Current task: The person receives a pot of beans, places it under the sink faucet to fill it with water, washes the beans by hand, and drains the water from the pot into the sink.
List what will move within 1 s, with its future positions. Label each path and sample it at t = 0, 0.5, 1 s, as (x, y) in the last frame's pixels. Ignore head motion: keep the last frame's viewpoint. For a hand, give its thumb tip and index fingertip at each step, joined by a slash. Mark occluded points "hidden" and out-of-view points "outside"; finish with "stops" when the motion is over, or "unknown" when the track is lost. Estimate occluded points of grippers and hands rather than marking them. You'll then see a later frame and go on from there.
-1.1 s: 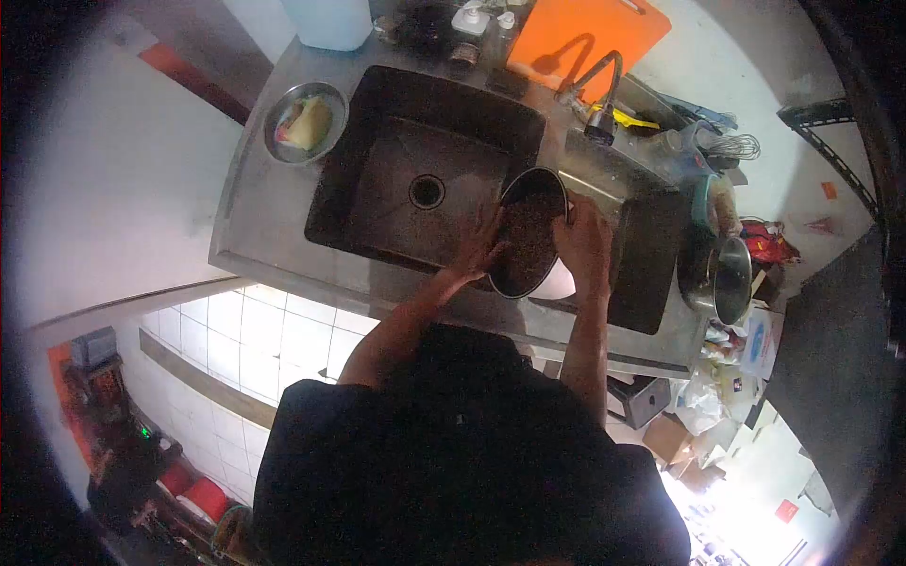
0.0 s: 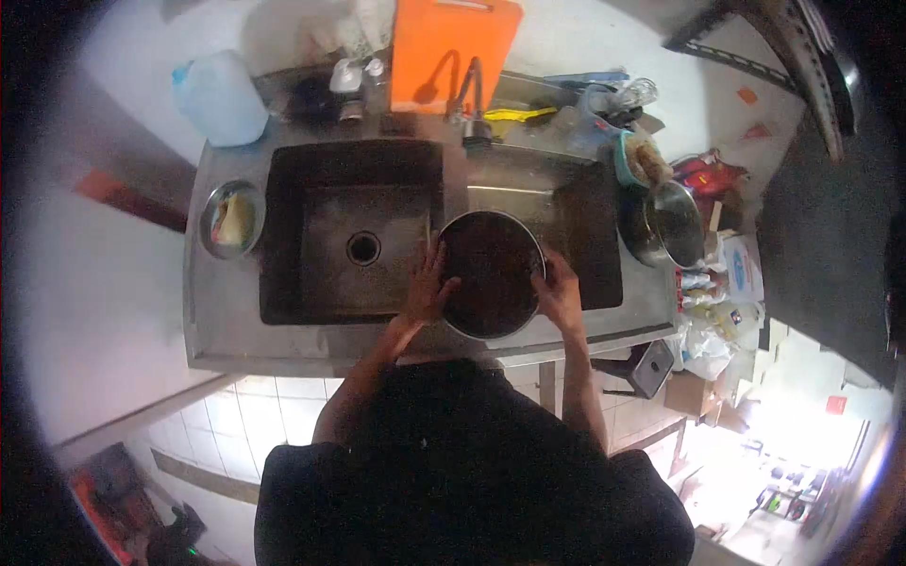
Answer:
metal pot of beans: (490, 275) (498, 304) (483, 306)
left hand: (459, 277)/(443, 241) (476, 302)/(473, 264) (479, 343)/(471, 312)
right hand: (535, 276)/(538, 253) (533, 313)/(541, 292) (516, 330)/(508, 317)

